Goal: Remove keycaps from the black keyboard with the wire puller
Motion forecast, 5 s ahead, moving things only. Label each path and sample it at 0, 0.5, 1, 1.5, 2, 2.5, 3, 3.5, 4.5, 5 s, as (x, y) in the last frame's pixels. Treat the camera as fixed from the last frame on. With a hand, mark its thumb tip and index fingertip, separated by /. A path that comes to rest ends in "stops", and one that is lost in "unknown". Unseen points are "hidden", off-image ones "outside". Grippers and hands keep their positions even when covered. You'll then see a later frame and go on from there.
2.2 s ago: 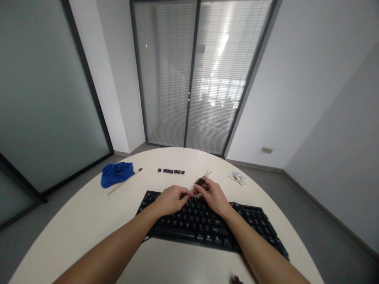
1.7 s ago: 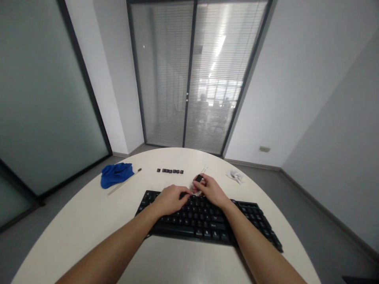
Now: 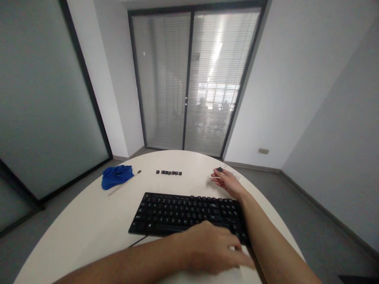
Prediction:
wire keycap puller: (220, 170) (213, 176) (213, 178) (213, 177) (213, 178) (213, 178) (212, 178) (213, 178) (196, 182) (189, 190)
black keycap: hidden (190, 184) (186, 186) (185, 183) (187, 179) (188, 176) (187, 173) (184, 172) stops
left hand: (237, 262)/(251, 263) (193, 187)/(197, 182) (185, 189)/(189, 185) (187, 187)/(187, 187) (186, 179)/(188, 181) (187, 177)/(189, 178) (186, 175)/(189, 173) (183, 175)/(185, 172) (188, 203)/(188, 197) (181, 198)/(186, 202)
right hand: (214, 170)/(214, 172) (208, 178)/(209, 181) (207, 179)/(208, 183) (207, 179)/(208, 183) (207, 179)/(208, 183) (207, 179)/(208, 183) (207, 179)/(208, 183) (207, 179)/(208, 183) (191, 189)/(192, 189) (186, 197)/(186, 198)

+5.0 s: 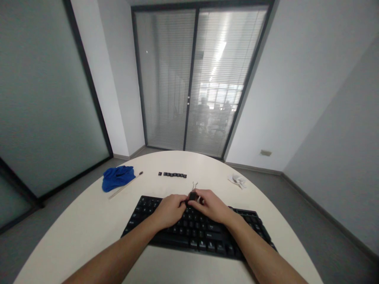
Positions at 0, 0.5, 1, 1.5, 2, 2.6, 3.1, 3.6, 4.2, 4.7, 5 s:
wire keycap puller: (193, 195) (196, 194) (201, 186) (203, 184) (203, 184) (204, 184) (201, 190) (201, 191) (195, 195) (204, 189) (200, 178)
black keycap: hidden hidden (200, 260) hidden hidden (187, 192) (186, 189) (187, 192) (187, 195) (198, 189) (197, 181)
left hand: (185, 203)/(190, 207) (188, 203)/(192, 208) (188, 202)/(194, 203) (208, 276)/(211, 255) outside (188, 197)/(188, 192) (185, 192)/(188, 188) (187, 194)/(190, 191) (188, 199)/(188, 194) (186, 202)/(187, 201) (185, 201)/(186, 202)
right hand: (190, 203)/(190, 203) (191, 199)/(190, 202) (195, 190)/(195, 193) (197, 187)/(198, 188) (197, 188)/(197, 189) (197, 188)/(198, 190) (194, 191)/(190, 192) (195, 192)/(187, 189) (191, 198)/(189, 194) (199, 191)/(200, 189) (199, 183)/(201, 181)

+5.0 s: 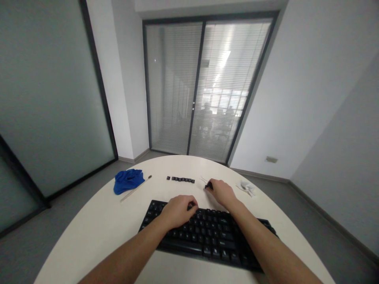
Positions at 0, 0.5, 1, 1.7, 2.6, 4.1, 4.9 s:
wire keycap puller: (210, 185) (204, 179) (203, 179) (211, 178) (211, 197) (213, 199) (213, 202)
black keycap: (206, 187) (200, 182) stops
left hand: (197, 207)/(198, 208) (197, 207)/(198, 208) (196, 207)/(198, 208) (198, 212)/(199, 211) (202, 215)/(205, 209) (203, 204)/(205, 203) (201, 201)/(201, 200)
right hand: (208, 189)/(210, 187) (201, 184)/(203, 182) (199, 184)/(199, 181) (208, 177)/(206, 179) (208, 201)/(207, 204) (210, 202)/(207, 204) (207, 206)/(206, 200)

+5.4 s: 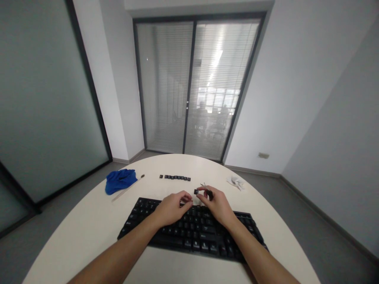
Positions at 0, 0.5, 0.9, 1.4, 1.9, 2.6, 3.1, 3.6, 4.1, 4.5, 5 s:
wire keycap puller: (209, 193) (203, 181) (199, 177) (199, 178) (198, 178) (207, 186) (203, 195) (202, 196) (201, 195) (200, 195) (198, 198)
black keyboard: (194, 230) (194, 230) (192, 229) (191, 229) (191, 229) (186, 231) stops
black keycap: (196, 192) (195, 184) (192, 180) stops
left hand: (192, 204)/(192, 201) (193, 210)/(192, 206) (192, 210)/(192, 205) (192, 211)/(192, 204) (192, 210)/(192, 205) (186, 210)/(186, 209) (187, 210)/(189, 206) (186, 209)/(189, 206) (186, 208)/(190, 205) (186, 208)/(189, 205) (189, 209)/(192, 206)
right hand: (199, 195)/(197, 192) (198, 186)/(197, 183) (196, 183)/(194, 180) (193, 183)/(194, 180) (193, 182)/(194, 180) (204, 183)/(201, 191) (198, 198)/(195, 201) (197, 198)/(194, 204) stops

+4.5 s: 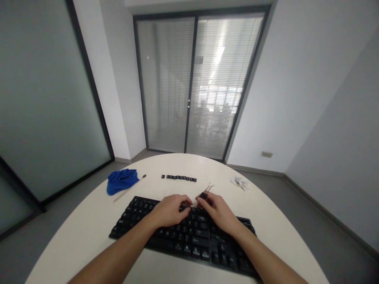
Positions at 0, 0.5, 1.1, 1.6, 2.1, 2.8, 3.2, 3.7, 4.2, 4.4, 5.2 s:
wire keycap puller: (203, 196) (201, 199) (204, 196) (203, 198) (207, 205) (204, 208) (206, 206) (214, 188) (206, 178) stops
black keycap: hidden hidden hidden (194, 202) (189, 203) (189, 201) (192, 200) (204, 189) (201, 181) (199, 181) (198, 180)
left hand: (189, 210)/(192, 206) (192, 210)/(195, 207) (193, 206)/(196, 204) (191, 202)/(196, 203) (191, 200)/(193, 200) (189, 197)/(188, 198) (190, 197)/(190, 199) (192, 212)/(194, 209) stops
right hand: (198, 199)/(198, 204) (198, 202)/(196, 203) (200, 199)/(197, 199) (198, 202)/(194, 202) (196, 209)/(194, 208) (193, 210)/(191, 200) (196, 206)/(193, 200) (206, 190)/(206, 188) (204, 184)/(202, 181) (202, 184)/(201, 180) (199, 184)/(201, 179)

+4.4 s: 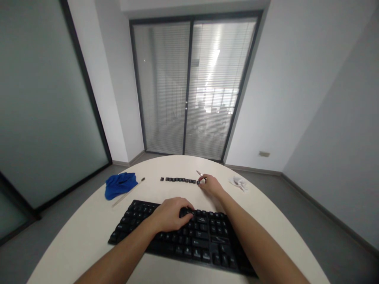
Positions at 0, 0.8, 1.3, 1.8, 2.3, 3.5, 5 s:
wire keycap puller: (204, 178) (204, 177) (213, 177) (211, 200) (206, 201) (205, 198) (210, 197)
left hand: (191, 216)/(194, 212) (191, 215)/(194, 211) (194, 219)/(197, 213) (193, 219)/(196, 211) (194, 219)/(196, 210) (197, 216)/(198, 211) (194, 200)/(195, 201)
right hand: (201, 185)/(200, 182) (198, 185)/(200, 180) (207, 174)/(203, 185) (205, 198)/(204, 205) (201, 203)/(199, 209) (201, 202)/(200, 204) (206, 198)/(202, 202)

